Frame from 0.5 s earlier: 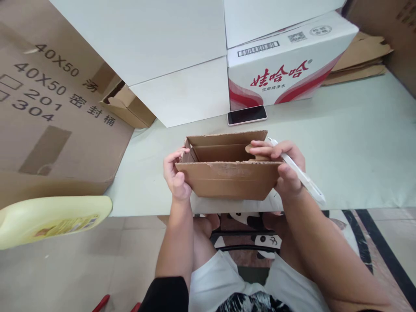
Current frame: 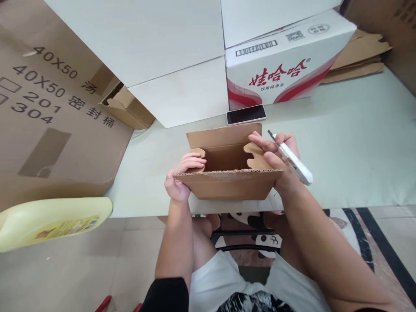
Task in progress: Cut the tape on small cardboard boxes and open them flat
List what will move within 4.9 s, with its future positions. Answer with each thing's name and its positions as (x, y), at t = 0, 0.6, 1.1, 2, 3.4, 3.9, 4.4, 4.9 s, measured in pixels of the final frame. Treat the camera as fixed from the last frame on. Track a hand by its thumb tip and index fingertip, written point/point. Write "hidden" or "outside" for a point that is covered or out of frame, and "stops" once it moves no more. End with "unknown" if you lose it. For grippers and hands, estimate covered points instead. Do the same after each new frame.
small brown cardboard box: (228, 166) (228, 164) (219, 161) (234, 152) (257, 168) stops
white utility knife: (292, 159) (283, 158) (292, 155) (277, 168) (315, 161) (279, 170) (302, 165) (303, 161)
left hand: (169, 172)/(202, 168) (194, 165)/(183, 144) (178, 161)/(182, 158) unknown
right hand: (264, 151)/(276, 147) (262, 149)/(281, 144) (268, 143)/(279, 144) (250, 164)/(261, 154) (274, 136)/(268, 141) (257, 151)/(260, 151) (265, 147)/(262, 140) (262, 155)/(262, 149)

